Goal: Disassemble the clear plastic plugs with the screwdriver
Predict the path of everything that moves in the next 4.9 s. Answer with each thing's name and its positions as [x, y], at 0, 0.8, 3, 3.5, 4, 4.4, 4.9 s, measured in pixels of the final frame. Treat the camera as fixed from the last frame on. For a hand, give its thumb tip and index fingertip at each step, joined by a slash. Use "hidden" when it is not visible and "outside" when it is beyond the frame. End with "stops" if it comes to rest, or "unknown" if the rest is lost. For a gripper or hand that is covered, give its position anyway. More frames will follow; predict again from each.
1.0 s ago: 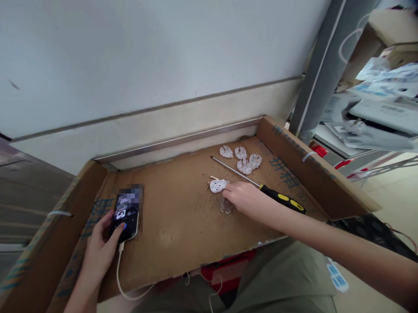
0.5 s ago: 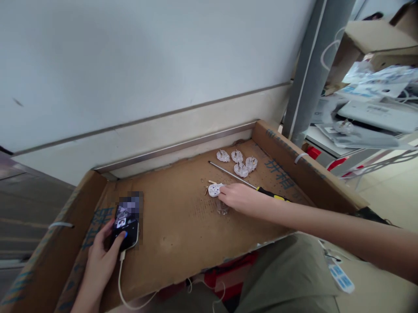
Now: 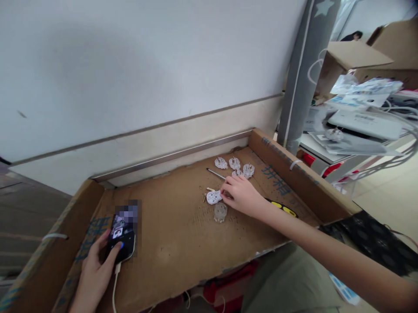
black and yellow screwdriver: [269, 202] hidden hidden hidden [278, 209] [265, 230] [267, 204]
left hand: [118, 241]/[111, 229] [119, 242]/[111, 230] [230, 198]/[233, 191] [225, 197]/[229, 191] [213, 187]/[212, 176] [212, 187]/[206, 175] [213, 188]/[207, 175]

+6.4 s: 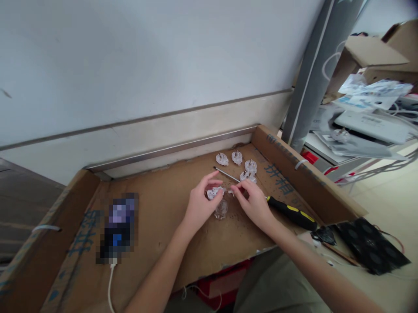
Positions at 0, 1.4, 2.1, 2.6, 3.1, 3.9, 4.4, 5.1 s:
left hand: [223, 191]/[221, 175] [237, 185]/[237, 186] [237, 189]/[239, 188] unknown
right hand: [234, 187]/[237, 193] [241, 187]/[241, 189] [243, 186]/[243, 191] [244, 185]/[245, 191] [244, 185]/[246, 191] [235, 197]/[236, 200] [232, 201]/[229, 192] [233, 201]/[229, 198]

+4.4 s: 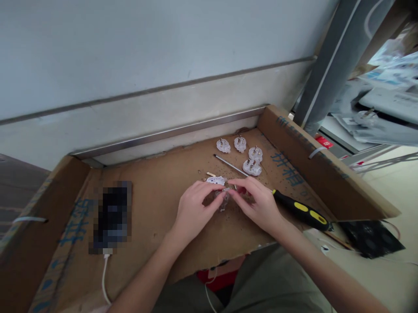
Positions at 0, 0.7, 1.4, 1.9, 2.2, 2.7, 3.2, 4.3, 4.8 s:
black and yellow screwdriver: [276, 194] [276, 194] [276, 194] [276, 194] [276, 194] [276, 194] [276, 194] [276, 194] [302, 159]
clear plastic plug shell: [223, 200] [223, 200] [227, 198] [226, 195] [227, 196] stops
left hand: [223, 195]/[225, 191] [219, 204]/[223, 198] [230, 206]/[226, 195] [221, 203]/[220, 199] [225, 204]/[224, 194] [226, 203]/[228, 201] [226, 205]/[226, 195] [229, 199]/[230, 199] [230, 200]/[230, 200]
right hand: [232, 194]/[229, 185] [233, 194]/[229, 190] [236, 197]/[232, 192] [236, 201]/[233, 196] [234, 202]/[230, 197] [235, 203]/[232, 199] [237, 199]/[234, 196] [263, 208]/[260, 190] [327, 149]/[341, 140]

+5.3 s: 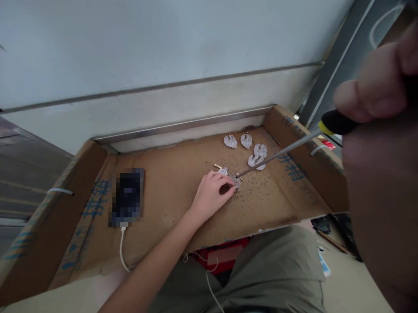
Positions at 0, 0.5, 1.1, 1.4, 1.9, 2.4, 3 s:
black and yellow screwdriver: [300, 141] [300, 132] [296, 127] [297, 124] stops

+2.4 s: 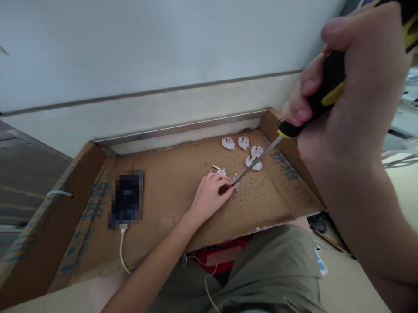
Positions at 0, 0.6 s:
right hand: [325, 33]/[342, 47] [332, 27]/[347, 51]

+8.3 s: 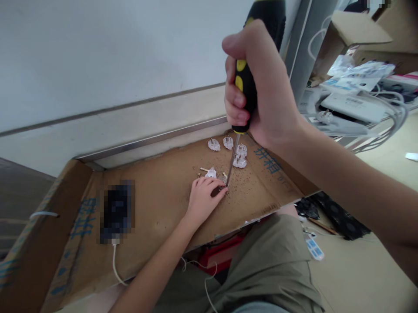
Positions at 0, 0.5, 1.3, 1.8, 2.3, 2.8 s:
right hand: [227, 41]/[235, 77] [229, 44]/[236, 79] [237, 32]/[242, 72] [237, 34]/[242, 73] [233, 54]/[238, 76] [241, 27]/[245, 72]

